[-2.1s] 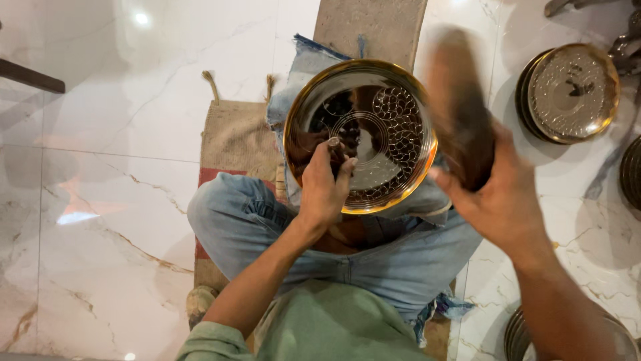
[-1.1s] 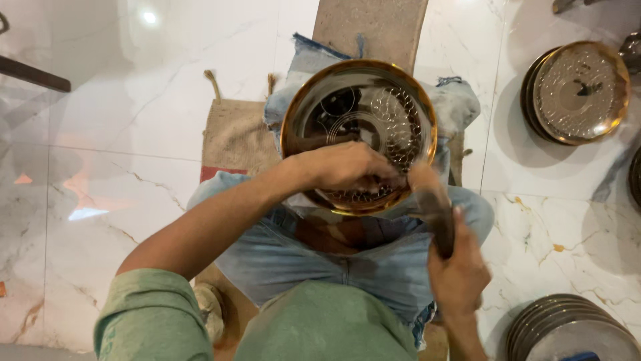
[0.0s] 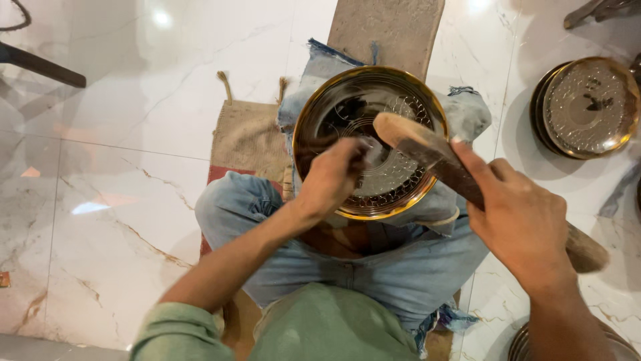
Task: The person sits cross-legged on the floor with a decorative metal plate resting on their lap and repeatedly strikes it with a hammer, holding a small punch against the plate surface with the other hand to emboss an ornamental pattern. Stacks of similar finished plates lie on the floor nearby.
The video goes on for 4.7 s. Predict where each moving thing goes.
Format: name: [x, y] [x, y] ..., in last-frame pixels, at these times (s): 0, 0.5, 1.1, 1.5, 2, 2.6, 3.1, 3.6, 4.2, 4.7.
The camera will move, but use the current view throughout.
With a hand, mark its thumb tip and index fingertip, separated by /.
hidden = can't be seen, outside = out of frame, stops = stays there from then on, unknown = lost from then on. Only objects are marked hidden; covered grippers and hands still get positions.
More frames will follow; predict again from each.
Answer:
wooden mallet stick: [481, 189] [468, 94] [488, 167] [442, 226] [459, 211] [469, 137] [483, 83] [478, 193] [458, 166] [498, 184]
small metal punch: [361, 152] [335, 154] [382, 156] [400, 179] [402, 173] [366, 144] [341, 143] [377, 148] [350, 133] [302, 141]
left hand: [369, 165]/[365, 147] [357, 161]/[342, 153] [377, 169]/[392, 149] [384, 185]/[412, 171] [389, 180]/[418, 167] [369, 165]/[369, 141] [358, 154]/[344, 140] [377, 163]/[390, 139] [350, 144]/[355, 119] [333, 150]/[320, 135]
right hand: [473, 207]/[465, 151] [430, 146]/[500, 75] [473, 198]/[510, 151] [429, 247]/[464, 221] [444, 231]/[482, 202] [459, 163]/[488, 104] [443, 137]/[478, 74] [473, 214]/[475, 157] [459, 193]/[483, 145] [454, 199]/[515, 175]

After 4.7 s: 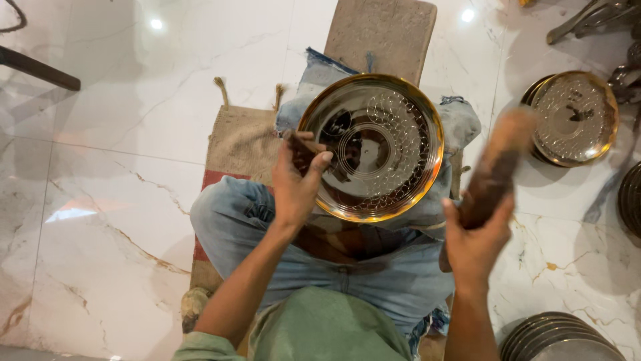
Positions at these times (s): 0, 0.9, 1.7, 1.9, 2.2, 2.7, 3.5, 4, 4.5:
wooden mallet stick: [488, 191] [451, 163] [476, 197] [451, 221] [467, 254] [482, 238] [483, 243] [485, 172] [475, 171]
small metal punch: [298, 146] [362, 166] [364, 168] [379, 163] [310, 166] [386, 166] [400, 183] [356, 160] [331, 174]
left hand: [328, 156]/[315, 140] [363, 182]/[369, 159] [358, 181]/[368, 162] [364, 174]/[380, 157] [332, 160]/[324, 151] [383, 185]/[398, 158] [382, 195]/[409, 178] [362, 172]/[360, 151] [351, 175]/[339, 170]
right hand: [446, 204]/[504, 182] [449, 198]/[462, 141] [472, 215]/[452, 160] [448, 242]/[469, 204] [429, 256]/[462, 246] [447, 261]/[494, 231] [444, 249]/[493, 230] [482, 187]/[447, 139] [446, 165]/[381, 128]

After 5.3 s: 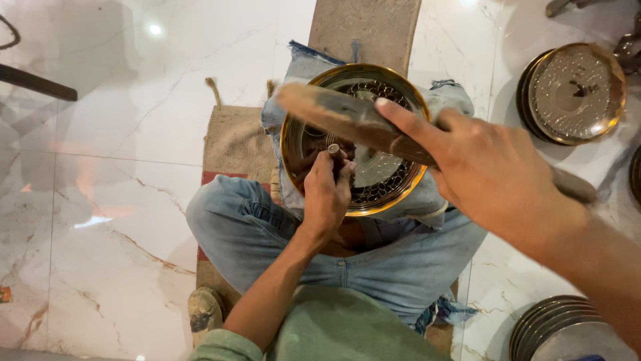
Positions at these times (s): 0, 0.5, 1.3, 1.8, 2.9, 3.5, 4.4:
wooden mallet stick: [436, 142] [483, 179] [460, 207] [455, 204] [438, 147] [473, 154] [434, 241]
small metal punch: [335, 156] [379, 159] [379, 162] [384, 164] [327, 165] [337, 164] [395, 198]
left hand: [353, 163]/[344, 160] [373, 175]/[383, 157] [371, 178]/[391, 149] [374, 184]/[396, 161] [347, 171]/[333, 166] [349, 173]/[341, 161] [376, 205]/[403, 196]
right hand: [438, 163]/[394, 108] [464, 197]/[505, 150] [435, 233]/[478, 189] [456, 227]/[460, 180] [440, 152]/[383, 116] [452, 150]/[389, 120] [425, 266]/[453, 239]

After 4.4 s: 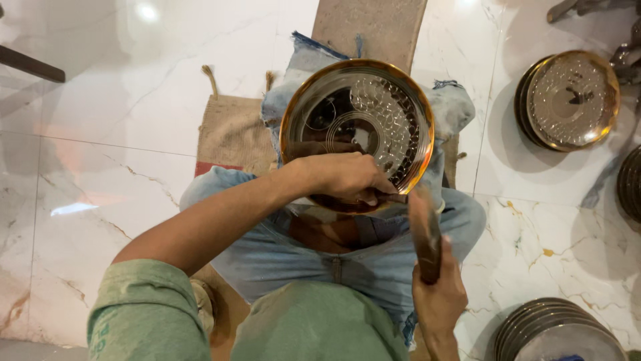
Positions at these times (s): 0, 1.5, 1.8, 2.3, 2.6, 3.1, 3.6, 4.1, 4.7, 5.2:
wooden mallet stick: [427, 241] [424, 131] [466, 152] [436, 158] [481, 152] [473, 159] [483, 196] [480, 243] [437, 165] [530, 253]
small metal punch: [391, 197] [342, 147] [323, 162] [321, 174] [326, 167] [334, 162] [367, 153] [392, 186] [310, 132] [392, 147]
left hand: [372, 203]/[399, 195] [349, 165]/[343, 149] [335, 169]/[323, 163] [339, 169]/[323, 163] [344, 166]/[331, 163] [348, 165]/[341, 163] [371, 169]/[376, 148] [381, 195]/[404, 184] [331, 135]/[323, 120] [381, 165]/[399, 140]
right hand: [417, 265]/[446, 240] [432, 154]/[401, 77] [428, 154]/[354, 115] [433, 158]/[370, 124] [462, 146]/[395, 111] [451, 155]/[379, 124] [479, 205]/[455, 156] [437, 249]/[501, 237] [406, 194]/[456, 164] [449, 218]/[531, 211]

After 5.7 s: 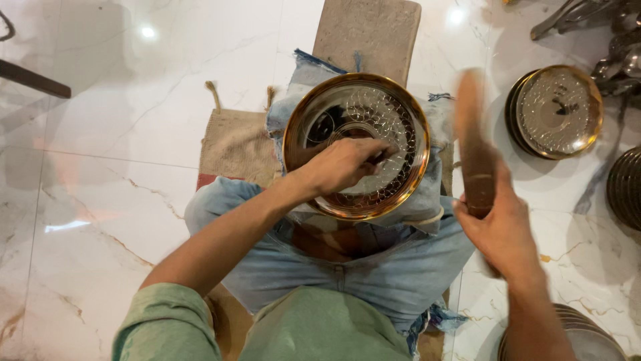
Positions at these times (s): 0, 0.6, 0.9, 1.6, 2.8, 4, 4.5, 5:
wooden mallet stick: [478, 172] [460, 205] [436, 255] [462, 175] [455, 162] [457, 214] [469, 170] [417, 140]
small metal punch: [382, 154] [396, 172] [399, 169] [376, 156] [361, 151] [389, 171] [348, 154] [326, 161]
left hand: [380, 170]/[391, 148] [379, 189]/[405, 165] [385, 183]/[416, 169] [371, 170]/[385, 149] [362, 169]/[367, 143] [376, 183]/[401, 163] [356, 165]/[352, 145] [341, 167]/[330, 166]
right hand: [457, 206]/[481, 146] [447, 230]/[484, 199] [412, 266]/[455, 239] [454, 210]/[467, 157] [457, 202]/[458, 148] [425, 234]/[468, 198] [461, 180]/[431, 126] [430, 156]/[379, 109]

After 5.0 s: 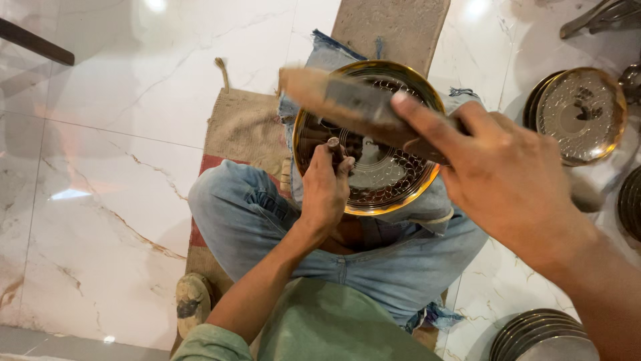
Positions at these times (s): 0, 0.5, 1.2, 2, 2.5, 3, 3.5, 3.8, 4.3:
wooden mallet stick: [436, 135] [464, 164] [463, 209] [484, 166] [409, 150] [461, 164] [434, 232] [467, 197] [482, 174]
small metal punch: [335, 150] [376, 151] [382, 151] [342, 149] [326, 163] [365, 152] [389, 178] [366, 149] [358, 150]
left hand: [350, 158]/[339, 156] [372, 168]/[383, 146] [375, 167]/[393, 142] [350, 157]/[344, 146] [342, 162]/[328, 160] [367, 172]/[366, 155] [377, 191]/[398, 173] [367, 168]/[373, 133] [360, 166]/[363, 142]
right hand: [447, 154]/[399, 100] [468, 197]/[483, 139] [442, 232]/[494, 200] [464, 167]/[422, 99] [433, 162]/[360, 129] [476, 201]/[463, 143] [426, 259]/[457, 225] [444, 226]/[495, 184] [469, 191]/[450, 133]

